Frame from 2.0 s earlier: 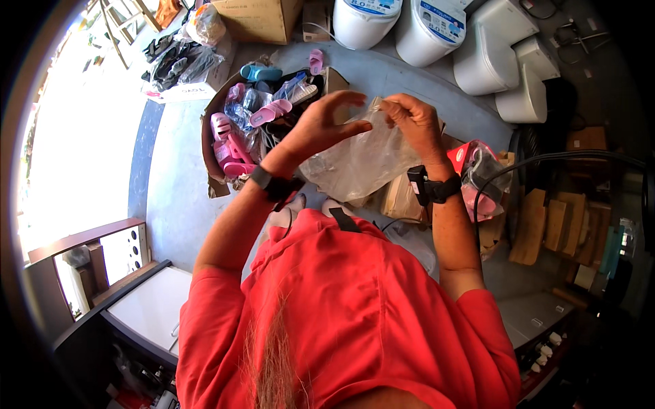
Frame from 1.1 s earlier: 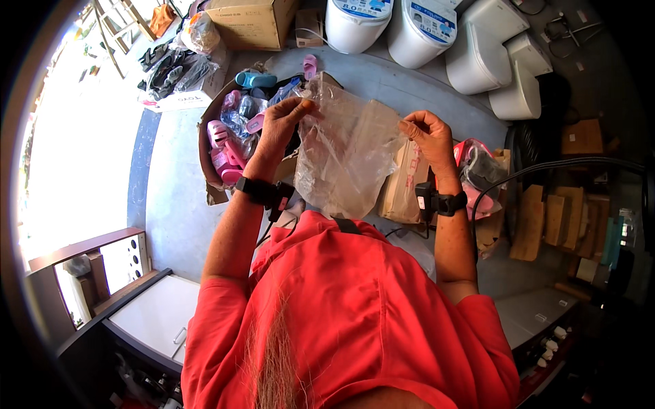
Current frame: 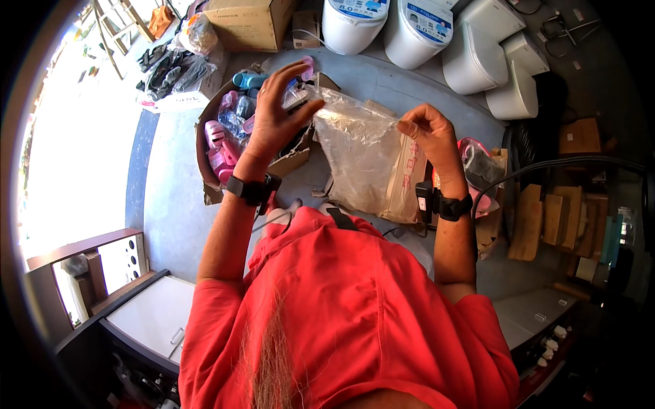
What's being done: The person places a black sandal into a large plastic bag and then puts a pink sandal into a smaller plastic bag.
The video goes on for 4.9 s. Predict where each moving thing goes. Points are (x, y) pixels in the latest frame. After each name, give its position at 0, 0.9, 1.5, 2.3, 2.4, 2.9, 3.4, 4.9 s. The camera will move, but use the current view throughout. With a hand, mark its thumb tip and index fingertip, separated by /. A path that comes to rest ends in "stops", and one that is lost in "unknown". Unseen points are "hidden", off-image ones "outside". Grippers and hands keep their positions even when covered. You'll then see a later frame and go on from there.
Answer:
large clear plastic bag: (363, 153) (364, 148) (369, 138) (356, 136) (354, 136) (352, 137) (341, 119) (344, 127)
left hand: (325, 105)/(317, 78) (357, 111)/(353, 108) (346, 88)/(348, 87) (305, 77)/(300, 78) (299, 79)/(293, 82) (287, 95)/(282, 101) (270, 94)/(271, 97) (281, 127)/(281, 129)
right hand: (399, 124)/(408, 124) (387, 130)/(392, 126) (382, 135)/(390, 132) (409, 138)/(413, 133) (419, 133)/(420, 130) (429, 115)/(423, 115) (416, 137)/(407, 134) (406, 148)/(397, 150)

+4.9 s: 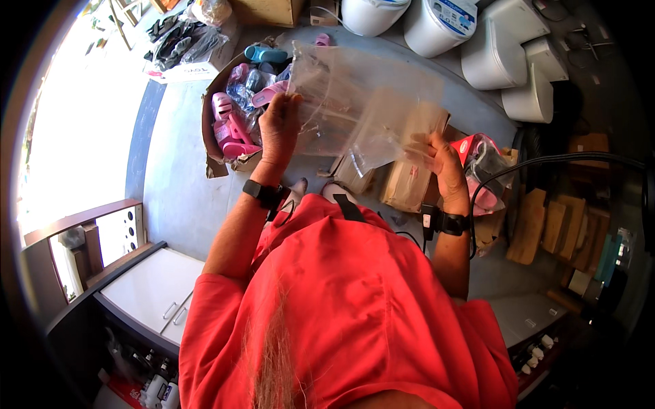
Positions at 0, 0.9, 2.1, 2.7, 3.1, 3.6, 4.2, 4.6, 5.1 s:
large clear plastic bag: (363, 107) (349, 149) (358, 145) (370, 137) stops
small pink slide sandal: (242, 150) (242, 150) (242, 150) (242, 150) (242, 150) (242, 150) (246, 146) (284, 134) (319, 143)
left hand: (297, 100)/(297, 102) (309, 145)/(306, 146) (302, 171)/(301, 171) (300, 185)/(301, 186) (277, 169)/(277, 169) (236, 150)/(231, 140) (233, 151)/(232, 147) (270, 148)/(273, 150) (316, 162)/(319, 163)
right hand: (428, 137)/(417, 137) (382, 158)/(381, 163) (381, 161)/(381, 163) (381, 171)/(382, 178) (341, 181)/(341, 182) (342, 174)/(341, 174) (332, 172)/(332, 172) (306, 145)/(309, 144) (322, 151)/(326, 146)

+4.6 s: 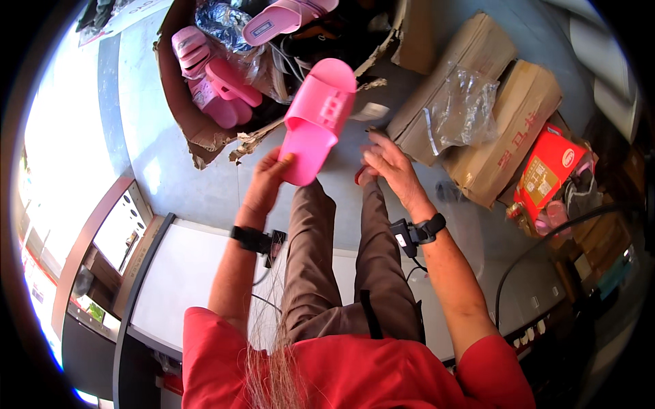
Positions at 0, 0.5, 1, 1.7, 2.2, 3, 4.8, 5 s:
small pink slide sandal: (317, 120) (391, 146) (408, 143) (448, 113) stops
large pink slide sandal: (233, 82) (233, 82) (233, 82) (233, 82) (233, 82) (264, 109) (413, 156) (408, 161)
left hand: (290, 154)/(297, 149) (383, 184)/(386, 176) (369, 175)/(366, 166) (273, 129)/(266, 124) (231, 92)/(232, 94) (268, 129)/(245, 123) (390, 159)/(395, 158) (387, 168)/(391, 165)
right hand: (369, 157)/(371, 139) (398, 166)/(403, 148) (411, 153)/(420, 144) (431, 144)/(433, 137) (411, 146)/(410, 138) (385, 135)/(376, 134) (456, 121)/(451, 121) (454, 115)/(450, 116)

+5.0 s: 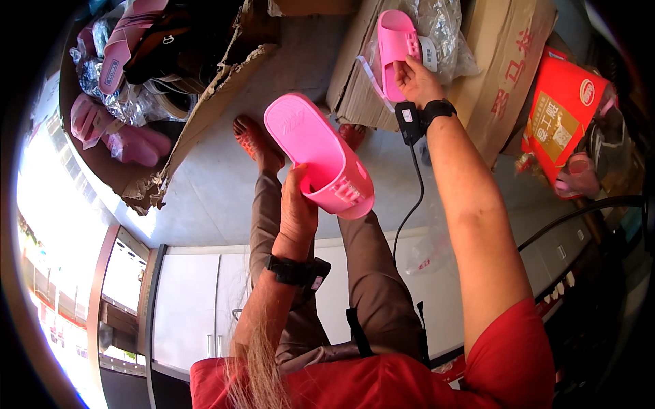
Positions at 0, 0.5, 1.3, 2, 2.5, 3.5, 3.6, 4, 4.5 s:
large clear plastic bag: (438, 36) (438, 36) (420, 35) (505, 69) (632, 169) hidden hidden hidden hidden
small pink slide sandal: (398, 53) (385, 94) hidden hidden hidden hidden hidden hidden hidden
large pink slide sandal: (319, 156) (326, 151) (345, 142) (456, 221) (491, 407) hidden hidden hidden hidden
left hand: (301, 170)/(313, 161) (300, 160)/(314, 154) (318, 150)/(327, 138) (382, 182)/(406, 158) (395, 348)/(433, 305) unknown
right hand: (408, 56)/(404, 59) (384, 106)/(382, 109) (445, 63)/(443, 68) (515, 135)/(497, 124) (557, 279)/(535, 254) unknown

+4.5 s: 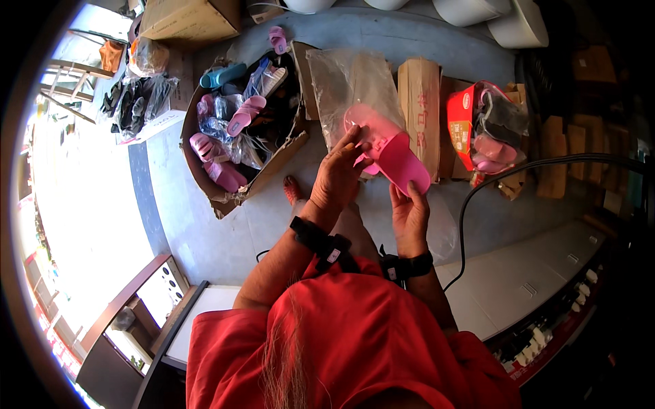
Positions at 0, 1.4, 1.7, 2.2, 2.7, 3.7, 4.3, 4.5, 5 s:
large clear plastic bag: (355, 102) (390, 119) (371, 126) (376, 125) (369, 125) (362, 128) (339, 136) (334, 138) (280, 151)
large pink slide sandal: (388, 149) (397, 126) (376, 138) (371, 134) (357, 130) (336, 131) (319, 134) (314, 141) (270, 162)
left hand: (347, 146)/(359, 128) (343, 155)/(355, 151) (333, 114)/(357, 104) (343, 131)/(371, 117) (331, 121)/(356, 113) (299, 125)/(353, 111) (292, 129)/(323, 118) (288, 133)/(319, 126) (241, 154)/(262, 143)
right hand: (412, 182)/(412, 174) (419, 179)/(422, 161) (409, 182)/(412, 163) (400, 177)/(405, 159) (415, 185)/(424, 174) (371, 185)/(381, 154) (397, 156)/(395, 145) (371, 155)/(372, 148) (401, 169)/(399, 169)

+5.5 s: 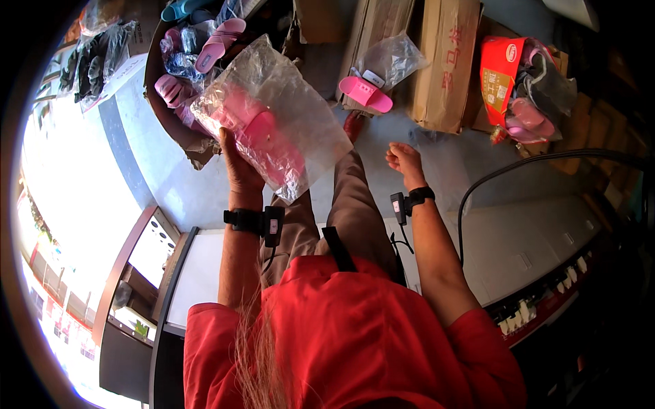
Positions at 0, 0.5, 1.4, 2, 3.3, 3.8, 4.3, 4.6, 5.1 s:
large clear plastic bag: (271, 118) (324, 148) (355, 169) (358, 185) (359, 148) (234, 102) (245, 101) (253, 108) (268, 114)
large pink slide sandal: (258, 136) (302, 140) (340, 156) (359, 158) (332, 144) (218, 114) (237, 114) (245, 122) (258, 124)
left hand: (220, 130)/(250, 112) (278, 142)/(312, 124) (320, 166)/(347, 149) (335, 144)/(363, 142) (318, 140)/(332, 132) (186, 117)/(203, 97) (202, 117)/(216, 103) (215, 122)/(230, 110) (234, 122)/(245, 117)
right hand: (391, 144)/(389, 143) (362, 75)/(354, 77) (361, 93)/(370, 90) (364, 84)/(377, 88) (419, 70)/(417, 73) (440, 87)/(436, 88) (404, 105)/(403, 107) (385, 112)/(384, 110) (365, 102)/(369, 101)

